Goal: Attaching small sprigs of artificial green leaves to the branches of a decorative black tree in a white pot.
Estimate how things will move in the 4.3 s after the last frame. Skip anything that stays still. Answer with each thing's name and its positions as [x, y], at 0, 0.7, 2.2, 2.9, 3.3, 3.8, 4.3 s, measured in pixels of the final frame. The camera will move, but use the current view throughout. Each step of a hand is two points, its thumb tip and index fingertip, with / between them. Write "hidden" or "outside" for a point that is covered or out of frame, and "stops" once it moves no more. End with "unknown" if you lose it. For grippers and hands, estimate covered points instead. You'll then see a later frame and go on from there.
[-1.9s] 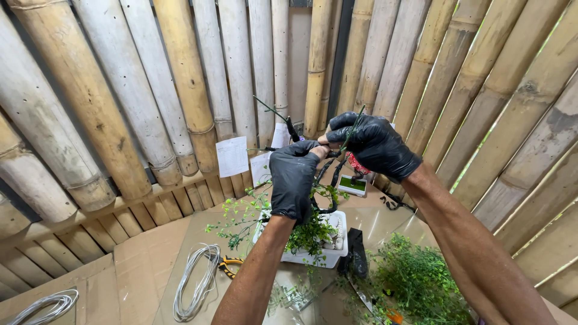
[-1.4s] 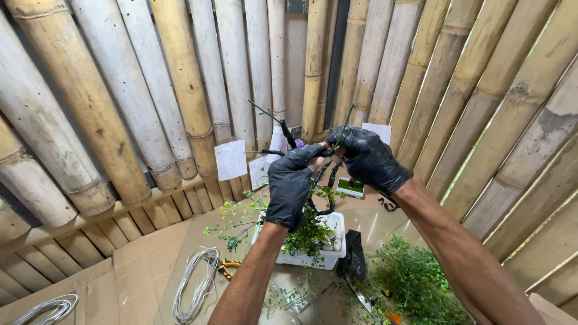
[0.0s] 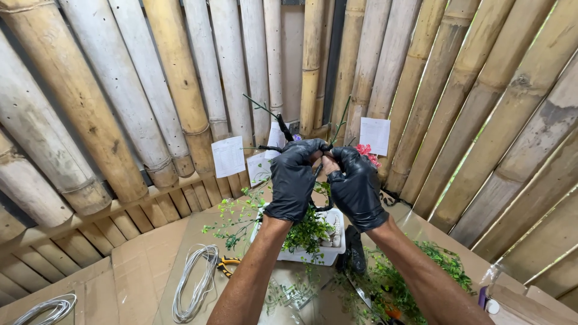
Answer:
left hand: [326, 149]/[325, 152] [329, 159]/[321, 154] [315, 149]/[316, 146] [321, 153]/[303, 130] [321, 150]/[297, 124] [323, 158]/[320, 147] [325, 155]/[319, 148]
right hand: [322, 158]/[327, 153] [320, 167]/[322, 165] [336, 148]/[338, 149] [319, 139]/[310, 137] [321, 141]/[316, 138] [320, 142]/[321, 139] [318, 147]/[327, 149]

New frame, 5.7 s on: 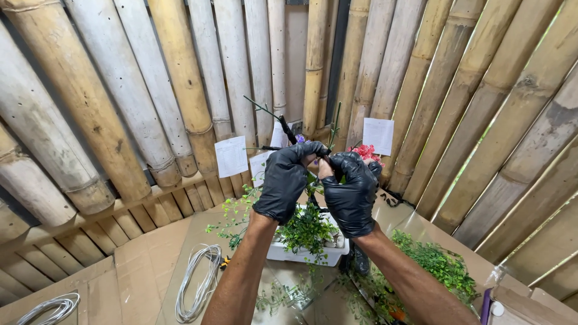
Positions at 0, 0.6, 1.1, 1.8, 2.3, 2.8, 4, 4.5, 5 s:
orange lighter: [398, 315] [398, 315] [398, 315] [358, 210] [373, 280] [413, 285] [336, 165] [322, 172] [319, 172]
left hand: [320, 152]/[323, 148] [314, 150]/[320, 146] [263, 74]/[273, 54] [215, 41]/[229, 25] [285, 138]/[298, 124] [302, 148]/[309, 145] stops
right hand: [321, 160]/[328, 165] [356, 173]/[355, 165] [384, 190]/[382, 175] [377, 216]/[369, 210] [385, 292]/[381, 277] [413, 299]/[412, 280] [323, 171]/[328, 162] [320, 154]/[321, 178] [324, 155]/[323, 169]

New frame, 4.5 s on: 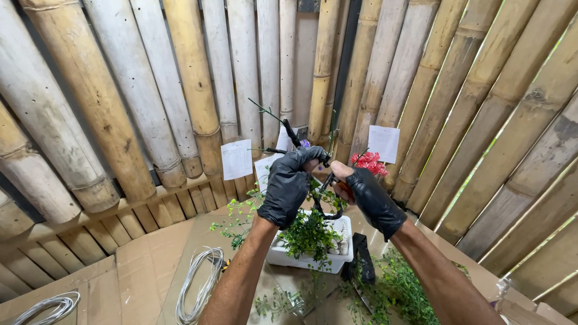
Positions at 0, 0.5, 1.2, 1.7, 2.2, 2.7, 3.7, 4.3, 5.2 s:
orange lighter: [341, 183] [337, 183] [363, 189] [341, 183] [338, 181] [356, 183] [355, 183] [346, 184] [357, 187]
right hand: [337, 165]/[337, 188] [340, 166]/[338, 179] [367, 175]/[358, 188] [347, 162]/[339, 191] [333, 164]/[333, 176] [358, 167]/[352, 177] [354, 171]/[349, 179] [340, 166]/[337, 181] [354, 186]/[348, 179]

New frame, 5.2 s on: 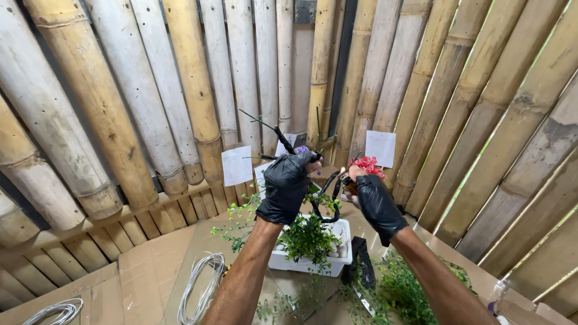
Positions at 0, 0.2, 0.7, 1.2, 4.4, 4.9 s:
orange lighter: [350, 186] [357, 186] [358, 187] [394, 247] [356, 318] [366, 280]
left hand: [316, 167]/[315, 153] [320, 169]/[317, 155] [323, 163]/[316, 149] [302, 166]/[301, 142] unknown
right hand: [348, 186]/[343, 179] [354, 167]/[350, 180] [362, 174]/[357, 185] [394, 234]/[380, 236] outside/[362, 319] unknown

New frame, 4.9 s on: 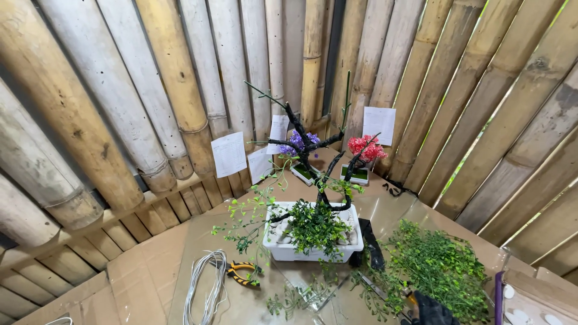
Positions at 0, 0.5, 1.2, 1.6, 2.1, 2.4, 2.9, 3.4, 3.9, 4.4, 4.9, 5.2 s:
orange lighter: [375, 265] [398, 204] [331, 169] [318, 168] [317, 170] [315, 170] [344, 176] [345, 184] [334, 178] [321, 175] [335, 177] [343, 184]

